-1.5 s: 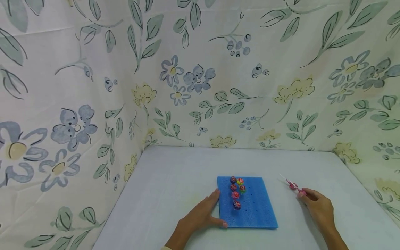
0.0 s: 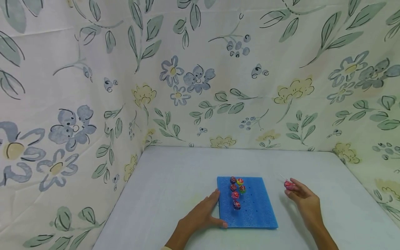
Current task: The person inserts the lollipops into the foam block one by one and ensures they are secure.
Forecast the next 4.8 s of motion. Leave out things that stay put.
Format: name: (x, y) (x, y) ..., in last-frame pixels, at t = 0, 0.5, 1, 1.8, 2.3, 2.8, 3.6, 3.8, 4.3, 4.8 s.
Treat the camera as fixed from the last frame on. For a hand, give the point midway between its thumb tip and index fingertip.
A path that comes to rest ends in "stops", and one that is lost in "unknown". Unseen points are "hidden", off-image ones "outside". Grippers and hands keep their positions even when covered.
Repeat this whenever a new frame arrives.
pink wrapped lollipop: (288, 185) (282, 185) (279, 185) (266, 188) (257, 190) (251, 192) (247, 192) (247, 192) (245, 196) (245, 196)
right hand: (289, 185) (281, 187) (277, 189) (264, 193) (255, 196) (249, 197) (246, 198) (246, 198) (244, 201) (244, 201)

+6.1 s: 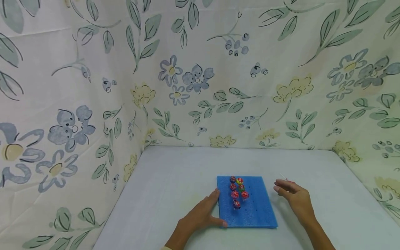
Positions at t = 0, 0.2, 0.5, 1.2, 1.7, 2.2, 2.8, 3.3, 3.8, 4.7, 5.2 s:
pink wrapped lollipop: (292, 185) (292, 185) (292, 185) (292, 185) (292, 184) (292, 185) (291, 184) (288, 185) (286, 184) (274, 187) (267, 193)
right hand: (276, 184) (281, 184) (288, 182) (293, 181) (295, 183) (294, 185) (291, 183) (286, 182) (285, 180) (272, 192) (264, 197)

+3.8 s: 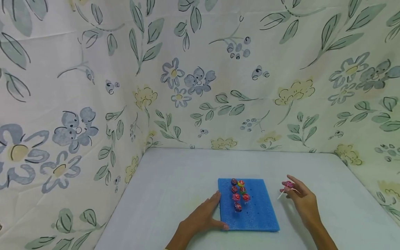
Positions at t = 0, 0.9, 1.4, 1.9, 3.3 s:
pink wrapped lollipop: (288, 186) (275, 189) (269, 195) (261, 199) (250, 204)
right hand: (287, 183) (273, 194) (266, 200) (259, 206) (248, 212)

